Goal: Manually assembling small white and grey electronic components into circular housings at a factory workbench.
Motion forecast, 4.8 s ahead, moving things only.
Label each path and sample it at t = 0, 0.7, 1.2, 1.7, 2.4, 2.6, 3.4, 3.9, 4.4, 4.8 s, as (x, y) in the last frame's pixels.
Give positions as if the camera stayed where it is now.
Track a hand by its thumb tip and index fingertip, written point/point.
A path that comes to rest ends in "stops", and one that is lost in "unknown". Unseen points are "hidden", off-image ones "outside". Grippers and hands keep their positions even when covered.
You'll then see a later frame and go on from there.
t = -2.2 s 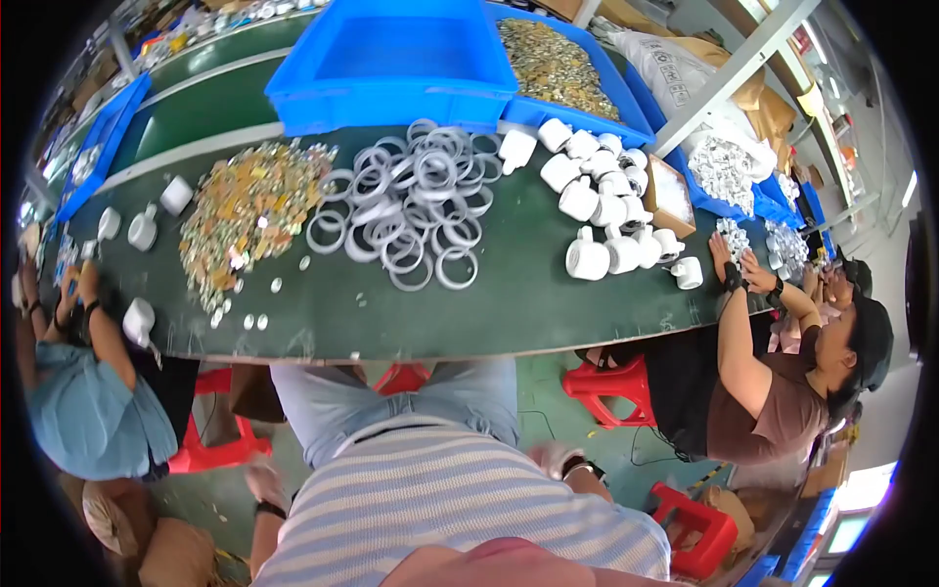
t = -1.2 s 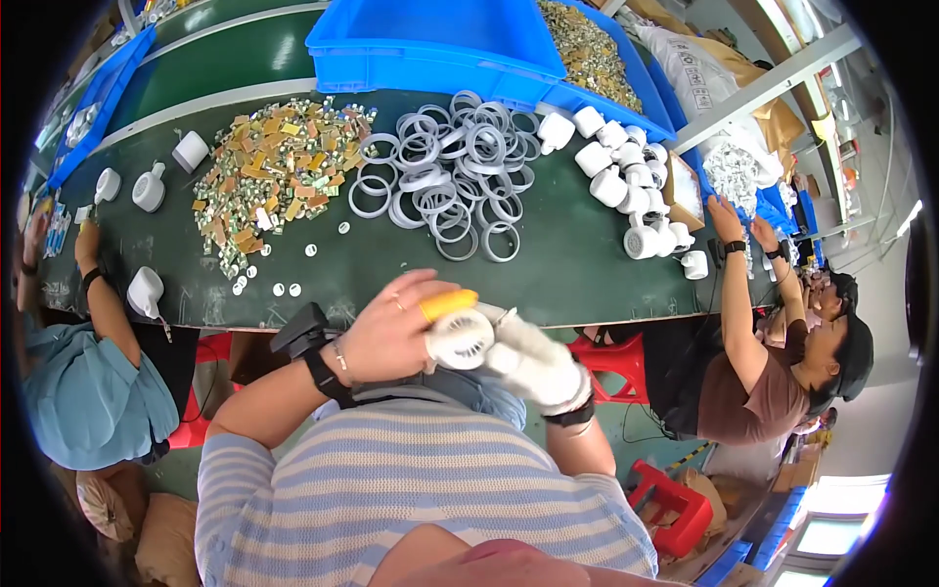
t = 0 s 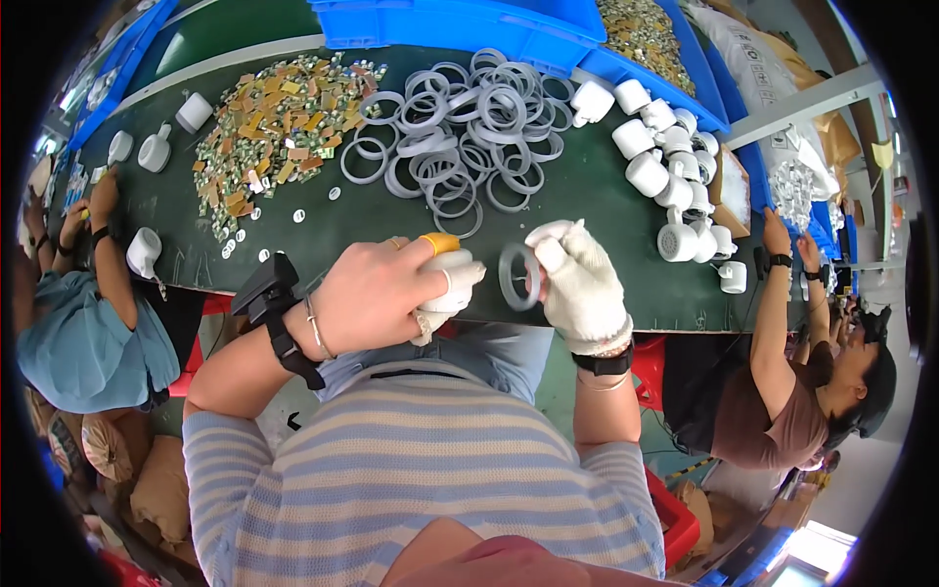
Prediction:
white round housing: (448, 282) (379, 228) (420, 267) (456, 293) (461, 261) (457, 263) (456, 271) (478, 289) (499, 245) (515, 211)
grey plastic ring: (518, 276) (515, 242) (513, 217) (495, 263) (452, 295) (457, 295) (450, 291) hidden hidden hidden
left hand: (424, 308)/(474, 270) (393, 259)/(381, 201) (419, 308)/(412, 252) (443, 322)/(468, 272) (443, 333)/(438, 224) (444, 336)/(433, 227) (450, 338)/(433, 231) (456, 353)/(464, 275) (329, 149)/(334, 108) (370, 193)/(374, 153)
right hand: (538, 243)/(526, 245) (550, 309)/(547, 302) (555, 220)/(537, 205) (539, 271)/(519, 218) (483, 313)/(481, 292) (486, 313)/(483, 290) (480, 304)/(482, 280) (426, 298)/(439, 260) (458, 230)/(449, 197) (500, 217)/(488, 202)

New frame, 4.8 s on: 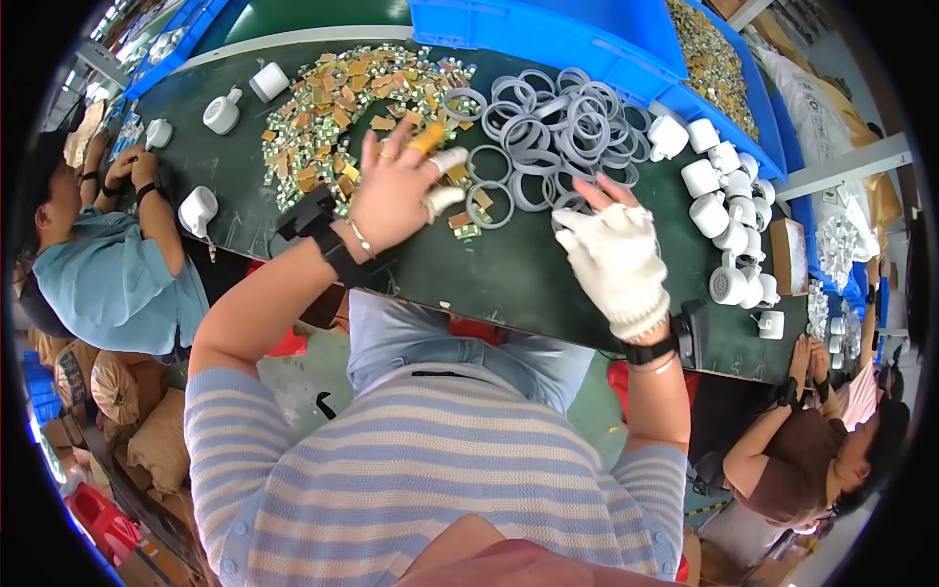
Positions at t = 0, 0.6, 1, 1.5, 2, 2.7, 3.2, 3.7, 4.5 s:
white round housing: (575, 232) (627, 253) (626, 248) (614, 248) (608, 249) (573, 295) (551, 311) (557, 322) (627, 275)
grey plastic ring: hidden (633, 247) (632, 242) (620, 244) (614, 244) (596, 288) (558, 284) (564, 296) (636, 264)
small green circuit board: hidden (483, 258) (492, 262) (504, 267) (491, 265) stops
left hand: (450, 193)/(461, 156) (447, 270)/(465, 250) (453, 272)/(478, 249) (501, 288)/(507, 261) (488, 283)/(499, 245) (552, 348)/(562, 246) (538, 360)/(545, 261) (537, 372)/(553, 277) (466, 277)/(466, 234)
right hand: (576, 241)/(568, 224) (594, 290)/(603, 259) (621, 297)/(619, 274) (593, 286)/(593, 274) (602, 269)/(619, 222) (598, 323)/(609, 269) (521, 385)/(580, 280) (509, 363)/(587, 282) (603, 292)/(634, 257)

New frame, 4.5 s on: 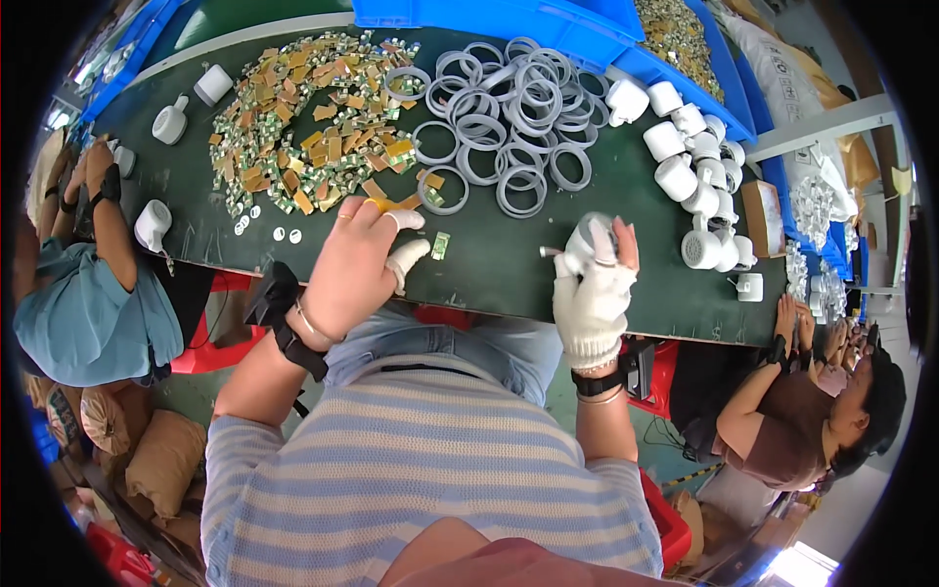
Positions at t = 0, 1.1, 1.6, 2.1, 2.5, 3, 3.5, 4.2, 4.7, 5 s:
white round housing: (590, 244) (515, 274) (509, 308) (501, 289) (505, 297) (494, 287) (494, 283) (486, 277) (421, 269) (174, 142)
grey plastic ring: (599, 232) hidden hidden hidden hidden hidden hidden (489, 261) (459, 247) hidden
small green circuit board: (440, 245) (460, 254) (486, 286) (470, 268) (479, 278) (473, 273) (473, 277) (468, 281) hidden hidden
left hand: (418, 262)/(413, 216) (450, 270)/(449, 242) (469, 303)/(485, 278) (458, 286)/(471, 252) (467, 291)/(477, 267) (463, 294)/(470, 264) (467, 294)/(472, 266) (458, 296)/(465, 271) (408, 262)/(408, 224) (146, 150)/(146, 126)
right hand: (567, 264)/(595, 225) (538, 269)/(535, 263) (504, 294)/(508, 288) (502, 284)/(504, 269) (503, 293)/(506, 281) (504, 285)/(504, 278) (500, 281)/(501, 273) (489, 292)/(495, 276) (497, 289)/(518, 239) (559, 271)/(568, 249)

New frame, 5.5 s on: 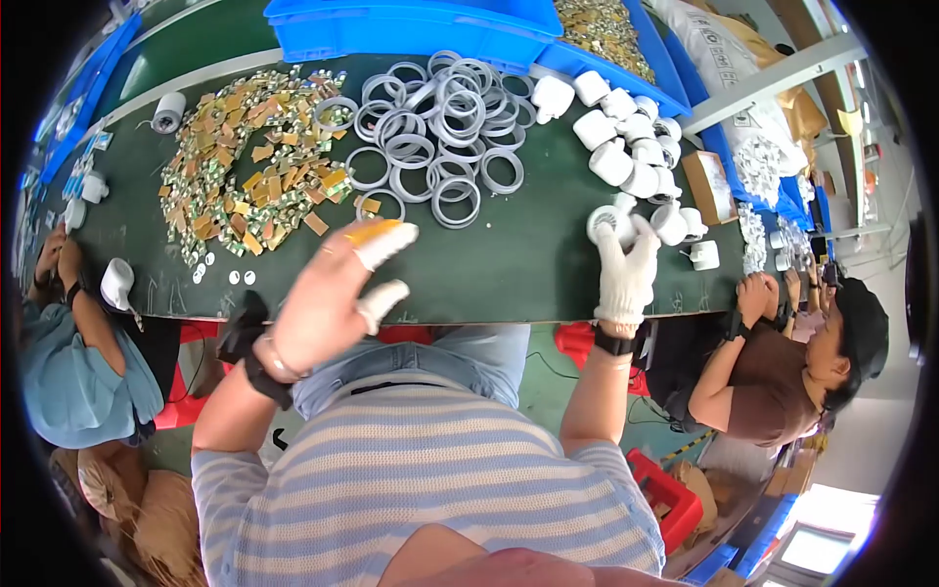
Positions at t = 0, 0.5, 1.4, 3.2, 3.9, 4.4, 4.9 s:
white round housing: (609, 226) (363, 241) (398, 274) (470, 274) (497, 246) (461, 317) (443, 310)
grey plastic ring: (500, 170) (500, 168) (404, 301) (484, 290) (495, 228) (465, 254) (432, 283)
small green circuit board: hidden hidden hidden hidden (349, 219) (422, 295) (417, 298)
left hand: (396, 294)/(409, 231) (317, 222)/(367, 205) (403, 335)/(388, 229) (403, 308)/(387, 248) (340, 234)/(346, 208) (408, 311)/(415, 284) (410, 315)/(413, 291)
right hand: (609, 228)/(634, 218) (505, 191)/(510, 176) (445, 315)/(435, 282) (474, 259)/(482, 235) (481, 271)/(482, 261) (448, 305)/(448, 296) (442, 303)/(444, 295)

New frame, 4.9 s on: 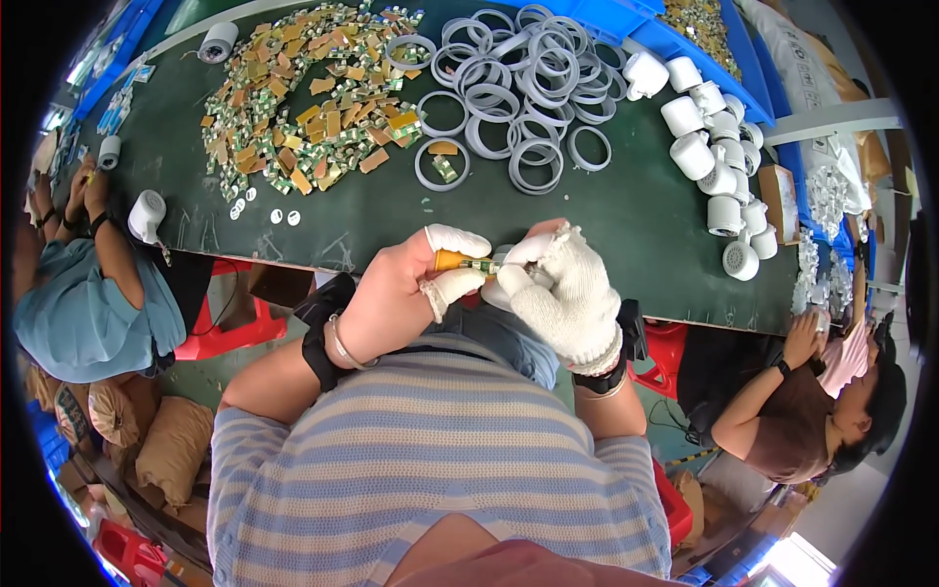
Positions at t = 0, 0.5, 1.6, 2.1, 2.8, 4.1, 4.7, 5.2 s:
white round housing: (508, 283) (502, 271) (103, 147) stops
white round housing: (723, 214) (723, 214) (696, 209) (460, 241) (433, 257) (457, 242) (470, 228) (474, 254)
grey plastic ring: (442, 164) (442, 164) (442, 164) (442, 164) (542, 203) (515, 224) (483, 262) (480, 265)
small green circuit board: (481, 266) (478, 286) hidden hidden hidden hidden hidden hidden
left hand: (470, 283)/(477, 258) (466, 298)/(471, 273) (419, 221)/(403, 139) (445, 274)/(441, 173) (450, 287)/(466, 213) (451, 279)/(479, 214) (473, 317)/(455, 178) (476, 319)/(468, 197)
right hand: (509, 277)/(512, 268) (490, 292)/(496, 278) (680, 227)/(719, 209) (512, 231)/(524, 187) (594, 209)/(576, 183) (512, 273)/(525, 254) (514, 287)/(522, 255) (509, 288)/(534, 239)

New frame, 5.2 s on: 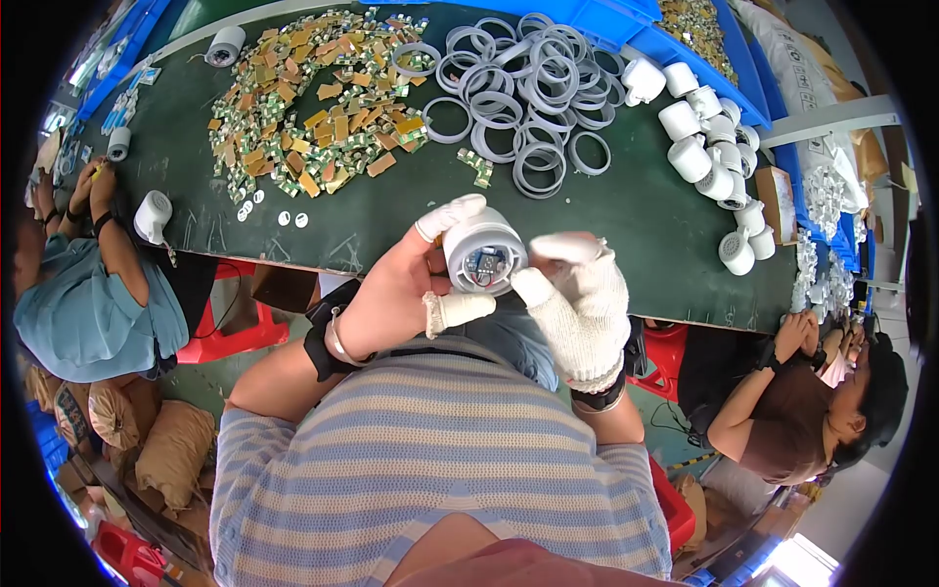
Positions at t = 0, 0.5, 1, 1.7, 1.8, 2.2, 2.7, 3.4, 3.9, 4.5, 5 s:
white round housing: (484, 251) (539, 299) (608, 226) (561, 285) (560, 284) (556, 292) (543, 273) (487, 283) (192, 83) (137, 80) (137, 80)
white round housing: (737, 252) (737, 252) (737, 252) (737, 252) (737, 252) (737, 252) (737, 252) (737, 252) (742, 257) (477, 238) (480, 269)
grey plastic ring: (489, 263) (544, 237) (588, 216) hidden hidden hidden (519, 254) (509, 261) hidden hidden hidden
grey plastic ring: (590, 153) (590, 153) (590, 153) (590, 153) (590, 153) (590, 153) (590, 153) (590, 153) (590, 153) (592, 150) (549, 243)
small green circuit board: hidden hidden (457, 170) (501, 264) (500, 269) (496, 281) (496, 278) (466, 260) hidden hidden hidden
left hand: (483, 317)/(475, 200) (525, 344)/(560, 257) (448, 181)/(444, 165) (485, 286)/(498, 251) (485, 293)/(497, 258) (483, 301)/(490, 269) (478, 291)/(483, 267) (434, 261)/(438, 237) (197, 114)/(190, 86) (477, 273)/(467, 187) (476, 300)/(498, 237)
right hand: (515, 286)/(539, 239) (529, 274)/(537, 244) (557, 250)/(566, 228) (525, 278)/(530, 272) (524, 280)/(530, 275) (525, 290)/(529, 286) (514, 289)/(523, 278) (497, 299)/(513, 252) (731, 242)/(751, 246) (576, 184)/(580, 164) (603, 246)/(570, 235)

